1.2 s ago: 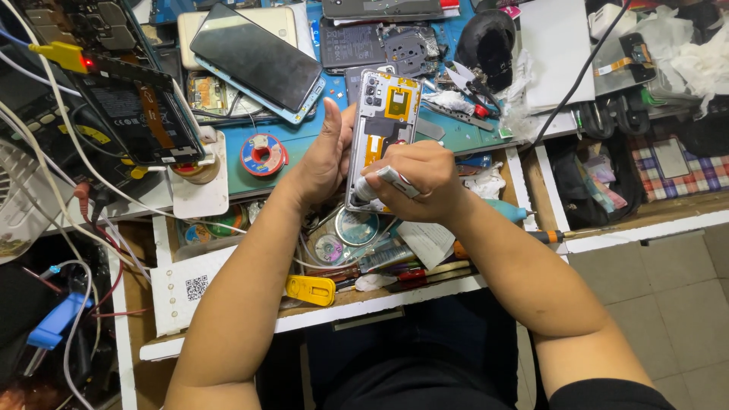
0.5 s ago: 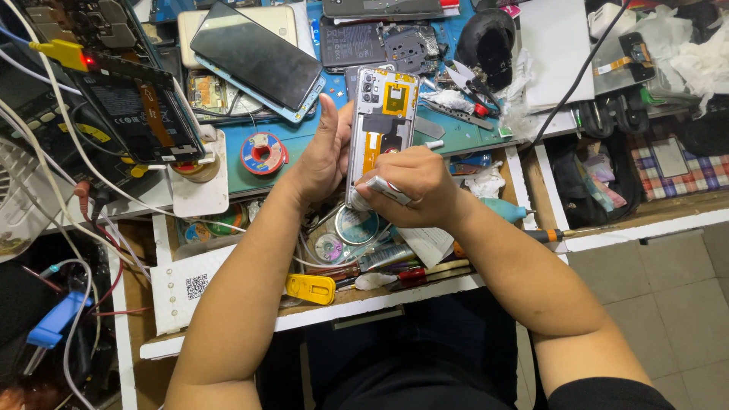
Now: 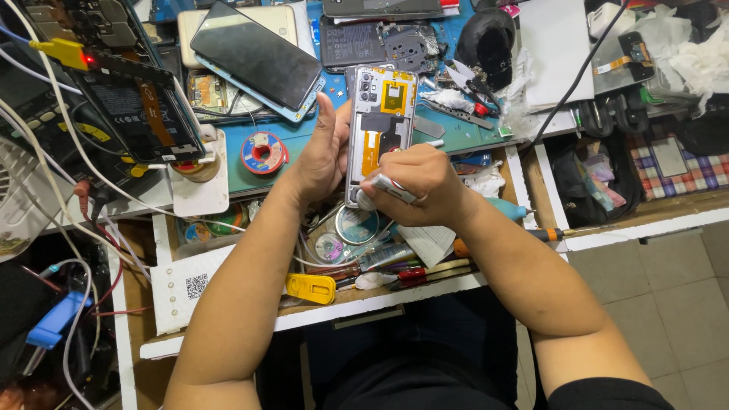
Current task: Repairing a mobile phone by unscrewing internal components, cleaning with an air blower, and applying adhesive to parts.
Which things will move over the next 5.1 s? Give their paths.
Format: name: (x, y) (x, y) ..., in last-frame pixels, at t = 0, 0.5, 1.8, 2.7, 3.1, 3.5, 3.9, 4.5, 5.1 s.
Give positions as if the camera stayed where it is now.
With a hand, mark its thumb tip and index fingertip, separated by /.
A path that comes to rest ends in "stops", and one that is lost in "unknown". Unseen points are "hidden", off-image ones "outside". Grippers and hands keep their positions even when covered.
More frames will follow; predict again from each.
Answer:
opened phone with orange flex cables: (382, 136) (381, 136) (382, 136) (381, 134) (381, 134) (381, 134) (380, 131) (379, 132) (354, 107)
white glue tube: (386, 189) (382, 190) (388, 187) (413, 143) (408, 161) (412, 152) (410, 125) (420, 111) (332, 116)
left hand: (320, 92)/(390, 93) (322, 93)/(389, 93) (322, 91)/(388, 90) (324, 96)/(381, 86) (323, 97)/(382, 86) (324, 97)/(379, 86) (325, 98)/(378, 84) (332, 110)/(338, 56) (312, 95)/(350, 103)
right hand: (366, 187)/(375, 195) (365, 186)/(368, 196) (370, 182)/(376, 192) (420, 144)/(400, 129) (399, 155)/(384, 154) (412, 150)/(395, 137) (410, 141)/(405, 106) (414, 119)/(428, 93) (443, 94)/(420, 74)

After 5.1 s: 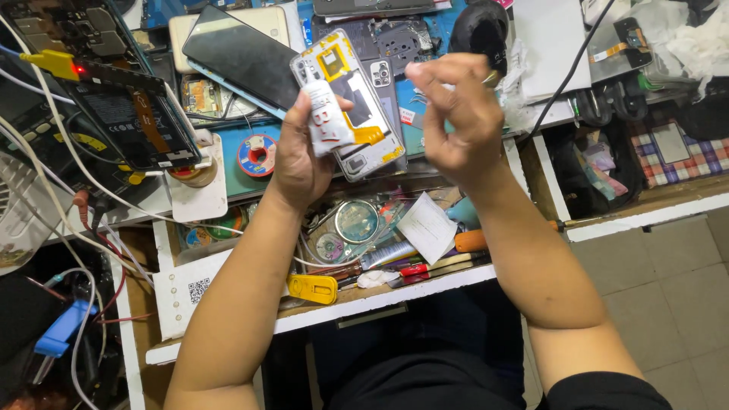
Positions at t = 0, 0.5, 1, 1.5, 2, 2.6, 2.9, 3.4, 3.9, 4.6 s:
opened phone with orange flex cables: (347, 106) (353, 110) (373, 133) (372, 131) (372, 131) (381, 139) stops
white glue tube: (326, 116) (329, 132) (363, 153) (361, 153) (362, 153) (373, 162) stops
small white glue cap: (436, 136) (436, 136) (436, 136) hidden hidden (408, 110) (403, 113) (404, 113) (405, 118) (396, 127)
left hand: (305, 96)/(344, 102) (314, 114)/(348, 125) (365, 149)/(378, 157) (368, 151)/(365, 159) (369, 152)/(365, 158) (383, 162)/(377, 164) (385, 164)/(380, 162) (386, 162)/(380, 162) (383, 165)/(378, 165) (378, 160)/(377, 164)
right hand: (437, 90)/(412, 70) (423, 142)/(425, 140) (431, 103)/(434, 103) (440, 141)/(443, 132) (448, 108)/(455, 111) (416, 96)/(411, 90) (411, 99)/(408, 94) (411, 98)/(407, 95) (405, 104)/(400, 99) (399, 132)/(401, 116)

